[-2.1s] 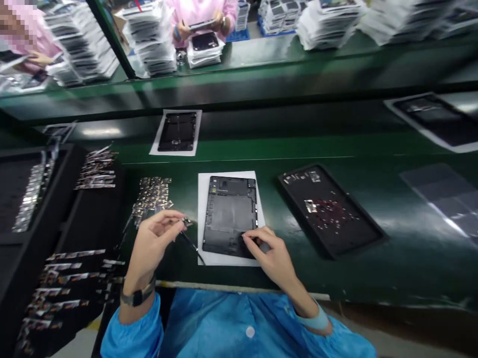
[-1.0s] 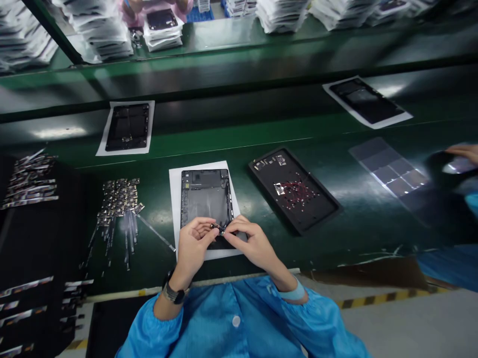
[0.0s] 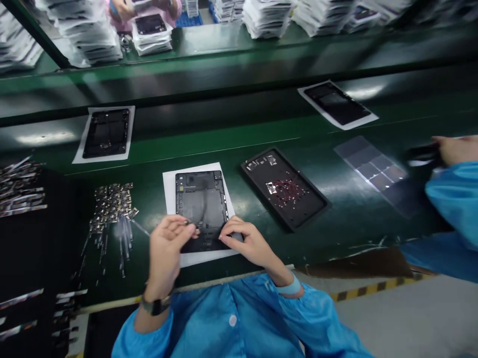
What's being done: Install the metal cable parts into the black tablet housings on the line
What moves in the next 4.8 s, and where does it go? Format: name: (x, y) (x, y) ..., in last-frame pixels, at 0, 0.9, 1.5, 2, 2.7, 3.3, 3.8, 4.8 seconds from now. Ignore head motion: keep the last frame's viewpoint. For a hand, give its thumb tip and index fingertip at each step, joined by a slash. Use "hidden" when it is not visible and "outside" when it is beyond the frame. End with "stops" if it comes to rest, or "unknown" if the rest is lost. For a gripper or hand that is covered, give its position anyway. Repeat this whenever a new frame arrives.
flex cable with small metal board: (202, 216) (218, 228) (218, 229) (218, 228) (219, 226) (229, 221) (220, 229) (234, 249)
left hand: (194, 226)/(183, 221) (216, 231)/(209, 230) (215, 233)/(215, 218) (214, 234)/(216, 219) (214, 233)/(215, 219) (216, 239)/(213, 241) (218, 234)/(219, 235) (225, 226)/(227, 223)
right hand: (217, 235)/(218, 243) (219, 234)/(222, 243) (219, 231)/(220, 241) (220, 232)/(221, 243) (219, 231)/(220, 242) (283, 191)/(281, 190) (284, 180)/(284, 185) (230, 222)/(228, 227)

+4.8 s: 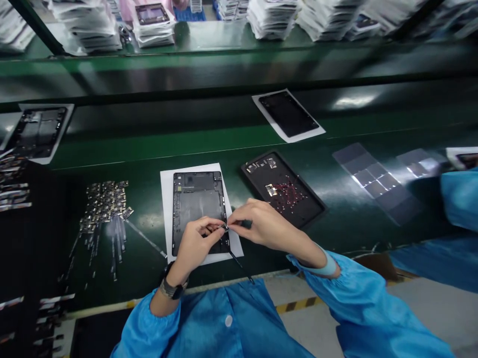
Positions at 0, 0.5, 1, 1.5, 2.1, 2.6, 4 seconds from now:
flex cable with small metal board: (232, 253) (230, 257) (230, 257) (229, 254) (226, 240) (217, 228) (217, 212)
left hand: (224, 229)/(226, 226) (224, 229)/(225, 226) (224, 229)/(224, 228) (220, 227)/(222, 225) (219, 228)/(221, 225) (213, 227)/(213, 226) (212, 235)/(210, 240)
right hand: (229, 225)/(227, 230) (230, 223)/(234, 231) (233, 224)/(233, 233) (227, 227)/(223, 230) (221, 228)/(216, 230) (218, 225)/(217, 225) (215, 233)/(220, 238)

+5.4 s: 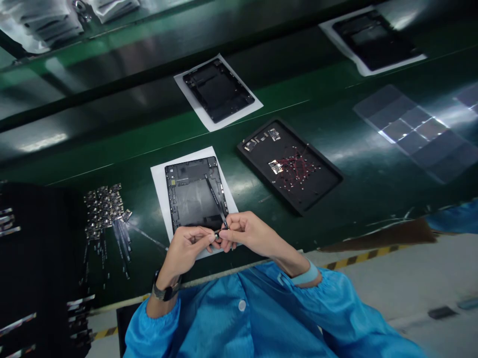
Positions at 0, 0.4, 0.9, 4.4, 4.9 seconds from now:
flex cable with small metal board: (217, 207) (217, 207) (207, 210) hidden hidden
left hand: (219, 234)/(219, 241) (220, 235)/(221, 242) (214, 237)/(210, 238) outside unknown
right hand: (214, 235)/(229, 236) (215, 235)/(228, 237) (212, 238)/(212, 228) unknown

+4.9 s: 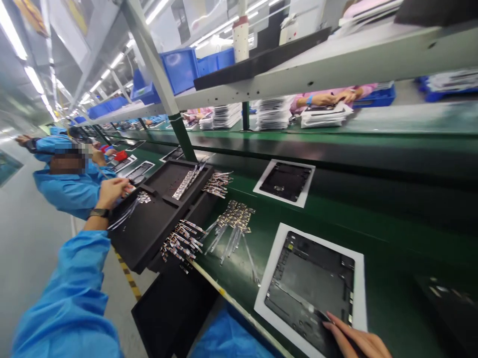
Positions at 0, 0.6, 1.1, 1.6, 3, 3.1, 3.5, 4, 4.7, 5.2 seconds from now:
black tablet housing on white sheet: (311, 289) (311, 289) (311, 289) (311, 289) (311, 289) (311, 289) (311, 289) (311, 289) (311, 289) (307, 281)
black tablet housing on white sheet: hidden outside outside outside outside outside outside outside outside (453, 217)
flex cable with small metal board: (134, 182) (295, 273) (332, 295) (352, 311) (348, 314) (354, 318) (362, 320) (367, 325) (333, 285) (333, 285)
left hand: (129, 178)/(130, 184) (263, 273)/(263, 260) (323, 311)/(329, 318) (328, 313)/(335, 325) (326, 320)/(331, 327) (328, 320)/(332, 327) (330, 323)/(330, 307) (330, 324)/(334, 313) (305, 271)/(302, 270) (316, 227)/(317, 231)

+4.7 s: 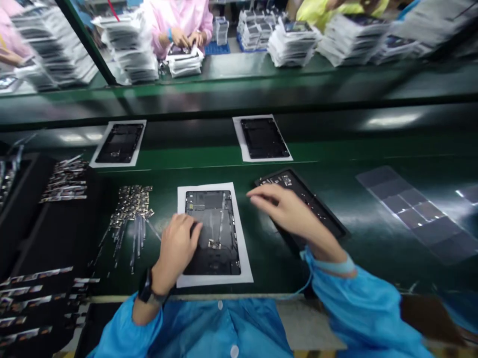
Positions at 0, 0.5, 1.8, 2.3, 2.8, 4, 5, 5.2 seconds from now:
black tablet housing on white sheet: (264, 137) (258, 136) (210, 235) (211, 232) stops
flex cable with small metal board: hidden hidden hidden outside (137, 242) (176, 234) (222, 225) (218, 227)
left hand: (201, 223)/(200, 224) (203, 178)/(204, 180) (143, 260)/(149, 250) outside (144, 249)/(148, 244) (180, 236)/(169, 229) (223, 219)/(215, 217) (218, 221)/(211, 219)
right hand: (250, 196)/(245, 195) (278, 148)/(285, 148) (234, 244)/(237, 243) unknown

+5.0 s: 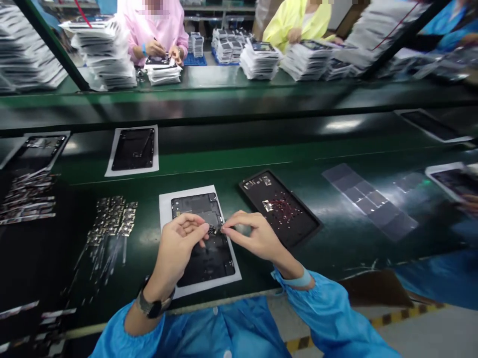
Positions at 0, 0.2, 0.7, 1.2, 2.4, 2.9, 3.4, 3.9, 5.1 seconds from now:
flex cable with small metal board: (212, 231) (208, 233) (212, 234) (217, 230) (222, 233) (222, 232) (224, 233) (224, 233) (222, 229)
left hand: (212, 224)/(204, 223) (207, 226)/(200, 225) (211, 226)/(204, 225) (216, 223)/(209, 221) (223, 227)/(216, 227) (224, 226)/(215, 226) (224, 227)/(217, 227) (224, 227)/(216, 227) (223, 237)/(222, 221)
right hand: (224, 228)/(222, 232) (214, 236)/(213, 240) (218, 234)/(215, 239) (221, 233)/(220, 238) (224, 238)/(227, 242) (224, 237)/(227, 240) (224, 237)/(227, 240) (225, 235)/(228, 240) (226, 225)/(225, 235)

